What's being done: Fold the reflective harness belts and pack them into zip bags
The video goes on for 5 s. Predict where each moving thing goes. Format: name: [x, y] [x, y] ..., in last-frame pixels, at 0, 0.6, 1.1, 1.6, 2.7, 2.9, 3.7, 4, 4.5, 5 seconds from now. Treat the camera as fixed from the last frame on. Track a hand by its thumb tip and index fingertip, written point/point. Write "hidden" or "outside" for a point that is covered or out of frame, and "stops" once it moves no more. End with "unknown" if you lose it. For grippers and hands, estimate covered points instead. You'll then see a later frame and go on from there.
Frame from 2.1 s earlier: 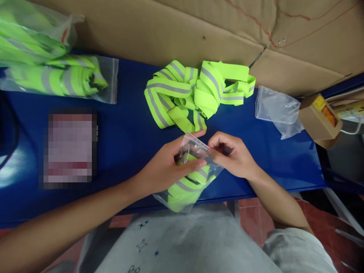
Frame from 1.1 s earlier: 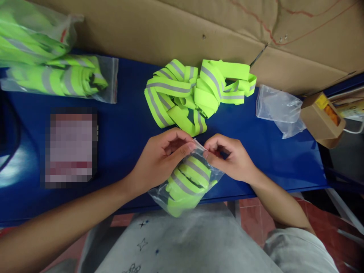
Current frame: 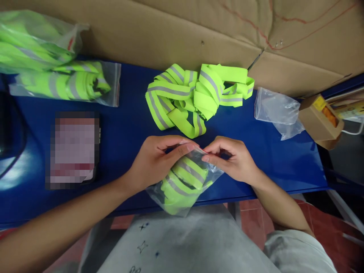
clear zip bag with folded reflective belt: [184, 180] [198, 161] [122, 68] [118, 45] [119, 52] stops
neon reflective harness belt with black buckle: [172, 99] [172, 99] [172, 99] [174, 100] [208, 146] [209, 148] [212, 148] [211, 159] [204, 138] [202, 134]
left hand: [195, 145]/[199, 149] [205, 175]/[191, 123] [113, 75]/[135, 49] [132, 56]/[160, 50] [190, 138]/[207, 126] [193, 145]/[199, 123] [176, 142]/[182, 128] [186, 161]/[201, 142] [184, 149]/[190, 138] [179, 145]/[175, 139]
right hand: [203, 159]/[206, 158] [227, 134]/[219, 147] [207, 140]/[203, 149] [193, 139]/[189, 127] [203, 159]/[196, 133] [229, 144]/[212, 149] [211, 150]/[208, 129] [213, 148]/[200, 144] [200, 153]/[194, 135] [197, 154]/[198, 132]

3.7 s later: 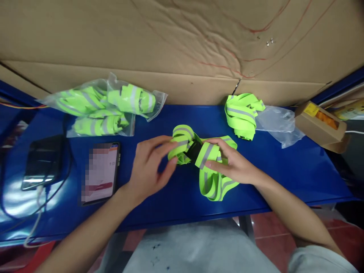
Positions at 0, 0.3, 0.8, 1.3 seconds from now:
neon reflective harness belt with black buckle: [208, 161] [206, 171] [199, 154] [199, 150]
left hand: [175, 159]/[178, 147] [185, 174]/[195, 157] [184, 164]/[188, 154] [179, 161]/[176, 156]
right hand: [205, 163]/[202, 145] [206, 161]/[196, 159] [198, 167]/[191, 152] [195, 168]/[195, 149]

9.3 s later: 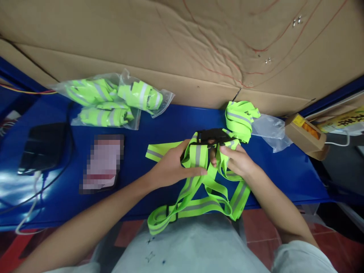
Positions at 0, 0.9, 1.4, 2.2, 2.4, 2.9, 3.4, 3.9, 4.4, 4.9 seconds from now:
neon reflective harness belt with black buckle: [202, 174] [201, 173] [196, 174] [197, 167] [194, 165] [189, 164] [188, 168] [180, 174] [185, 178] [183, 170]
left hand: [208, 173]/[205, 144] [201, 156]/[196, 156] [206, 161]/[206, 149] [198, 188]/[213, 162] [203, 182]/[212, 170] [208, 177]/[210, 179] [201, 176]/[204, 181] [199, 177]/[199, 187] [201, 176]/[201, 183] [198, 180]/[201, 181]
right hand: [217, 149]/[207, 150] [201, 147]/[192, 149] [196, 153]/[194, 130] [206, 127]/[206, 123] [197, 130]/[198, 123] [191, 128]/[193, 120] [185, 151]/[183, 151] [181, 178]/[167, 137] [187, 184]/[173, 153] [185, 153]/[183, 146]

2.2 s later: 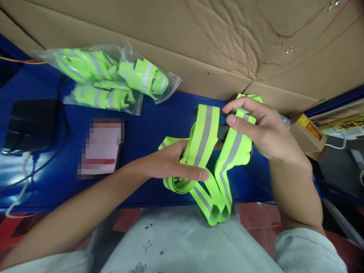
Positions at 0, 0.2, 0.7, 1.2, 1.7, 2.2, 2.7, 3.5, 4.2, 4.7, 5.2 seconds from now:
neon reflective harness belt with black buckle: [209, 159] [207, 156] [203, 156] [198, 159] [191, 165] [193, 169] [193, 161] [191, 158] [230, 127] [227, 128] [227, 127]
left hand: [211, 180]/[223, 155] [217, 174]/[223, 163] [221, 170]/[221, 173] [212, 168]/[213, 174] [212, 170]/[209, 179] [211, 168]/[209, 175] [209, 172]/[210, 174] [209, 167]/[206, 174] [205, 147]/[208, 130] [200, 138]/[205, 147] [200, 151]/[208, 140]
right hand: [224, 117]/[223, 113] [216, 118]/[216, 111] [210, 115]/[210, 107] [200, 141]/[194, 141] [192, 169]/[177, 125] [196, 175]/[181, 143] [198, 143]/[194, 136] [192, 161]/[180, 128] [243, 115]/[244, 83] [235, 116]/[231, 96] [239, 112]/[234, 98]

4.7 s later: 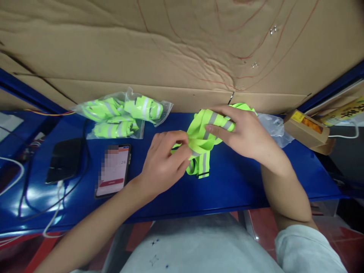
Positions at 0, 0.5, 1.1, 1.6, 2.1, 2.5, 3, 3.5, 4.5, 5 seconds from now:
neon reflective harness belt with black buckle: [204, 138] [207, 137] [210, 128] [197, 146] [189, 155] [183, 161] [188, 154] [191, 155] [195, 142] [198, 156]
left hand: [184, 150]/[187, 157] [189, 161]/[193, 151] [197, 156]/[175, 116] [213, 162]/[222, 164] [205, 170]/[216, 171] [198, 175]/[207, 175] [182, 160]/[208, 160] [201, 174]/[207, 169] [202, 158]/[198, 154] [207, 175]/[208, 154]
right hand: [207, 127]/[203, 113] [212, 124]/[208, 113] [211, 125]/[203, 105] [196, 143]/[188, 122] [186, 140]/[184, 131] [178, 170]/[173, 142] [184, 137]/[184, 127] [184, 133]/[182, 138] [185, 141]/[185, 125] [196, 142]/[192, 142]

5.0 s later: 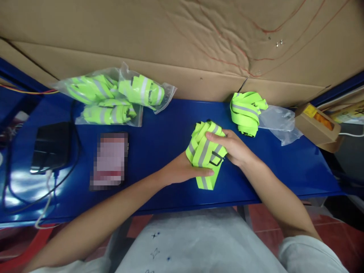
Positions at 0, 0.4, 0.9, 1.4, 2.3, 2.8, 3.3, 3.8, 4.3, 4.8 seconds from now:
neon reflective harness belt with black buckle: [206, 150] [208, 149] [210, 151] [205, 159] [205, 170] [197, 157] [187, 135] [190, 134] [198, 144] [202, 141]
left hand: [216, 171]/[216, 148] [213, 168]/[213, 148] [206, 168]/[205, 144] [215, 179]/[211, 171] [205, 165]/[201, 141] [195, 154]/[191, 142] [198, 140]/[193, 128] [204, 148]/[201, 134] [209, 164]/[190, 123] [189, 139]/[185, 114]
right hand: [206, 134]/[200, 134] [210, 136]/[209, 129] [215, 147]/[203, 136] [204, 153]/[202, 141] [200, 148]/[201, 156] [211, 135]/[200, 133] [207, 150]/[210, 141] [204, 145]/[196, 141] [197, 150]/[200, 136] [204, 140]/[206, 131]

